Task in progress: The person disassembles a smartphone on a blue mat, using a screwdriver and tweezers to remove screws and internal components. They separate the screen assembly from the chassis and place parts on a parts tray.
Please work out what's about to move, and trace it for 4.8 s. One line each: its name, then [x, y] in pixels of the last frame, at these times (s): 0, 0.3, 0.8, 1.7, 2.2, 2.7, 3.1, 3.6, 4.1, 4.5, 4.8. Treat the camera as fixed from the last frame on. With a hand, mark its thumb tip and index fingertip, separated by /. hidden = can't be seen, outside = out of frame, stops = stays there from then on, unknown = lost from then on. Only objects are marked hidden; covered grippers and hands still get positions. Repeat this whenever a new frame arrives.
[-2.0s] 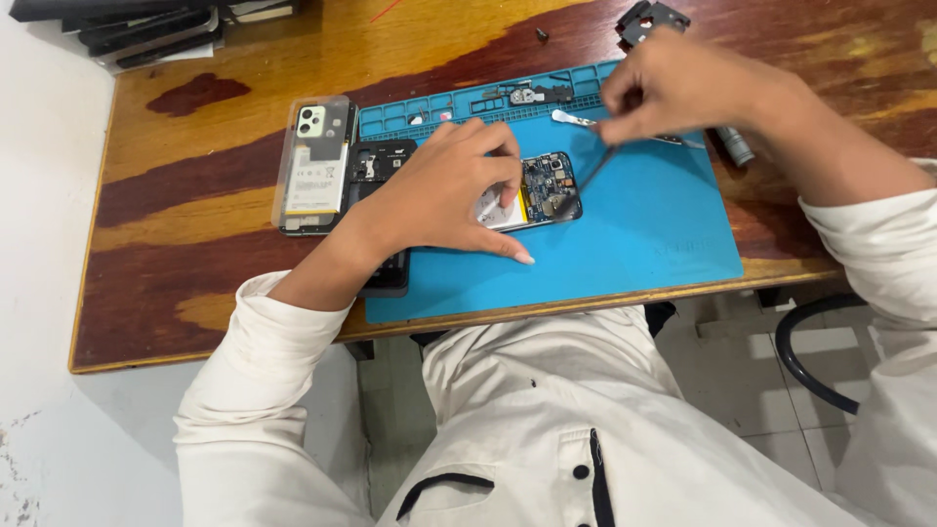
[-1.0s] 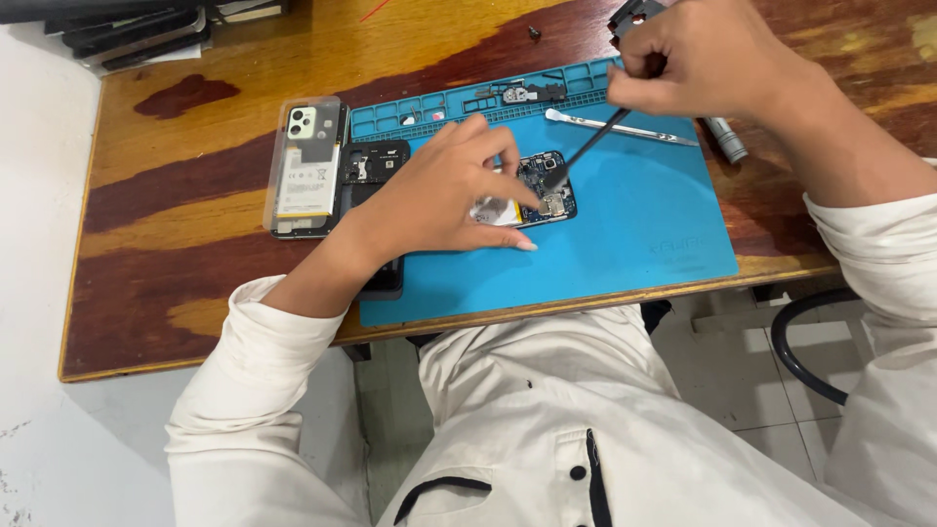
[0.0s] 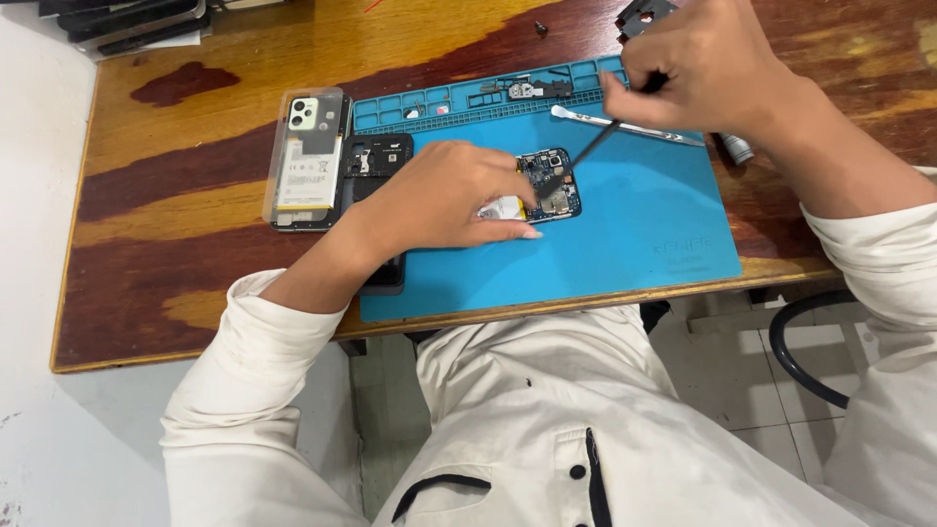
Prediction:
black cleaning brush: [606, 132] [594, 140] [586, 132] [580, 114] [592, 110] [587, 142] [598, 147] [591, 146] [583, 148] [586, 133] [588, 137]
left hand: [533, 240]/[528, 207] [528, 211]/[526, 175] [528, 195]/[526, 158] [529, 237]/[539, 137] [527, 239]/[537, 153] [527, 239]/[539, 159] [528, 238]/[543, 165] [527, 238]/[535, 155] stops
right hand: [611, 82]/[657, 88] [581, 130]/[623, 109] [577, 149]/[569, 137] [576, 106]/[573, 91] [556, 172]/[596, 117] [548, 219]/[583, 154] [569, 215]/[628, 154] [557, 211]/[608, 152] [544, 218]/[593, 160] [544, 200]/[591, 138] [548, 195]/[596, 138]

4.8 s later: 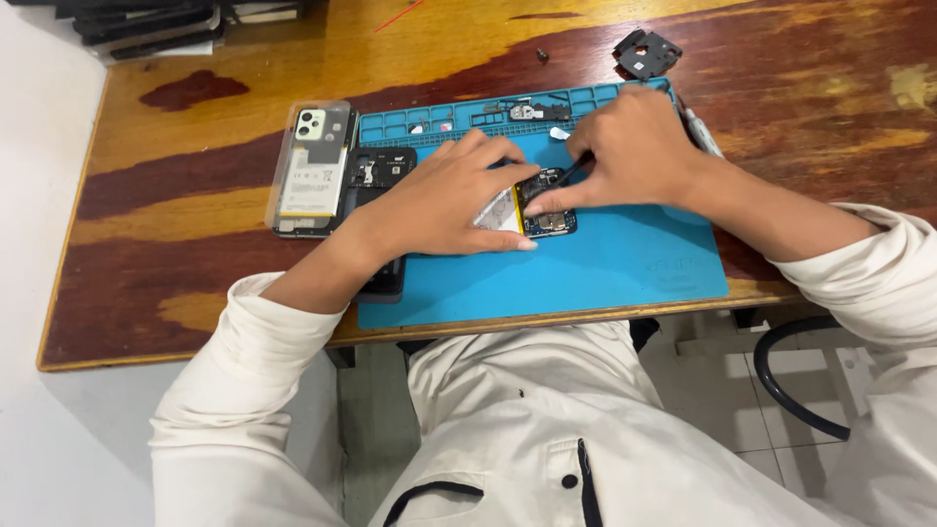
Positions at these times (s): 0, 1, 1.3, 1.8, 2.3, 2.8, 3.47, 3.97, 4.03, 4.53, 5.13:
black cleaning brush: [583, 160] [605, 114] [597, 127] [591, 118] [584, 124] [580, 133] [582, 132] [572, 149] [572, 144] [573, 156] [659, 62]
left hand: [525, 253]/[534, 173] [522, 253]/[521, 188] [521, 252]/[520, 191] [518, 255]/[509, 199] [515, 255]/[495, 207] stops
right hand: [543, 213]/[590, 161] [552, 132]/[603, 134] [555, 136]/[606, 133] [550, 132]/[599, 121] [542, 131]/[587, 130] [547, 148]/[584, 142] [549, 143]/[589, 133] [546, 156]/[584, 142] [544, 154]/[581, 142] [544, 169]/[582, 159] [627, 65]/[643, 59]

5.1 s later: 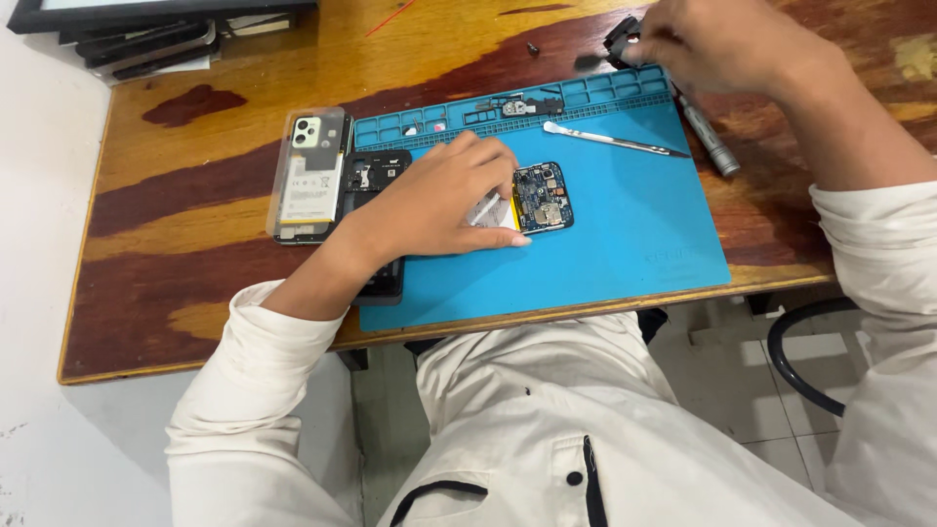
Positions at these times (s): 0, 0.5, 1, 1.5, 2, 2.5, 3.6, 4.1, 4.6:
black cleaning brush: [656, 48] [627, 105] [636, 100] stops
flat metal pry tool: [615, 141] [615, 141] [603, 132] [604, 174] [598, 180] [599, 181] [595, 172] [595, 161] [598, 138]
left hand: [520, 249]/[499, 200] [523, 249]/[500, 202] [524, 249]/[506, 200] [523, 249]/[505, 200] [534, 258]/[523, 206] [527, 274]/[524, 223] [527, 246]/[524, 211] [527, 228]/[518, 196] [528, 234]/[527, 181]
right hand: [623, 54]/[639, 46] [606, 150]/[607, 121] [567, 145]/[562, 128] [567, 202]/[599, 188] [565, 211]/[593, 196] [569, 215]/[588, 195] [561, 204]/[585, 188] [559, 180]/[595, 178] [564, 158]/[597, 148]

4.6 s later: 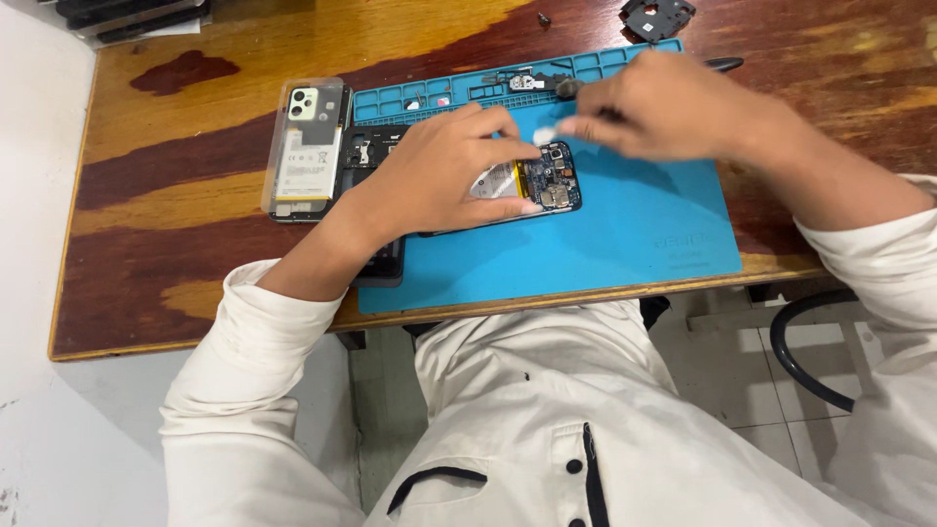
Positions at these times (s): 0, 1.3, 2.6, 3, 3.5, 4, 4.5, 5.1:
black cleaning brush: [649, 76] [639, 77] [600, 145] [600, 144] [613, 140] [597, 148] [603, 152] [617, 159]
flat metal pry tool: [606, 117] [632, 79] [619, 123] [618, 122] [629, 111] [613, 130] [617, 130] [638, 128]
left hand: [532, 216]/[532, 161] [532, 231]/[524, 192] [523, 225]/[525, 199] [521, 221]/[520, 200] [526, 219]/[516, 204] [522, 217]/[519, 194] [527, 218]/[521, 197] [530, 228]/[529, 204]
right hand: [571, 138]/[604, 128] [593, 112]/[620, 76] [594, 160]/[603, 155] [590, 160]/[616, 150] [597, 152]/[611, 141] [583, 166]/[619, 157] [588, 170]/[624, 163] [598, 177]/[638, 170]

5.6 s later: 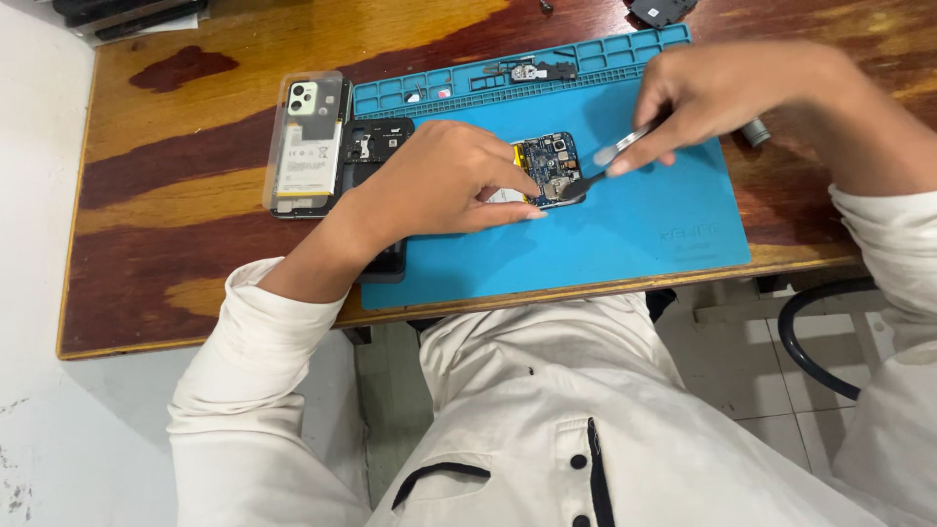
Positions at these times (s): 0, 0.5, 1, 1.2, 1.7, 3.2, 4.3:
black cleaning brush: [632, 154] [609, 149] [613, 139] [619, 117] [620, 112] [615, 126] [609, 149]
flat metal pry tool: [653, 127] [628, 133] [628, 125] [632, 104] [632, 102] [634, 108] [625, 135]
left hand: [534, 220]/[533, 199] [533, 210]/[511, 191] [533, 212]/[509, 198] [536, 211]/[511, 197] [530, 195]/[530, 135] [525, 206]/[527, 161] [523, 208]/[526, 160]
right hand: [615, 180]/[674, 166] [592, 173]/[651, 163] [595, 159]/[656, 155] [596, 140]/[642, 133] [602, 132]/[636, 123] [589, 145]/[641, 148] [581, 172]/[659, 162]

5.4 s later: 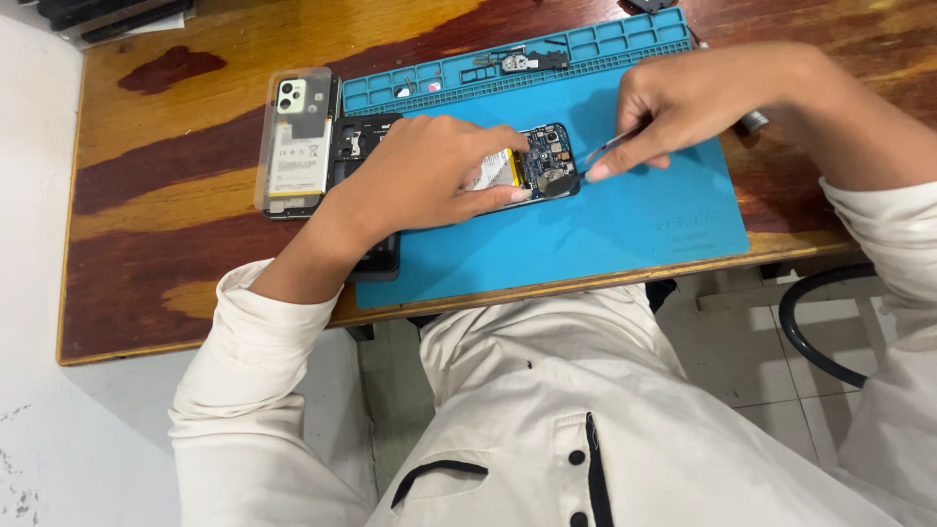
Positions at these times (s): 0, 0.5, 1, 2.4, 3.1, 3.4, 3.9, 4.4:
black cleaning brush: [616, 152] [613, 121] [607, 134] [614, 136] [620, 113] [622, 127] [617, 113] [622, 128]
flat metal pry tool: [634, 133] [632, 101] [625, 120] [631, 119] [638, 96] [640, 107] [635, 95] [639, 108]
right hand: [595, 179]/[673, 161] [584, 151]/[656, 147] [581, 167]/[656, 157] [588, 163]/[661, 151] [589, 146]/[659, 140] [590, 158]/[671, 152] [588, 141]/[651, 143] [594, 158]/[665, 149]

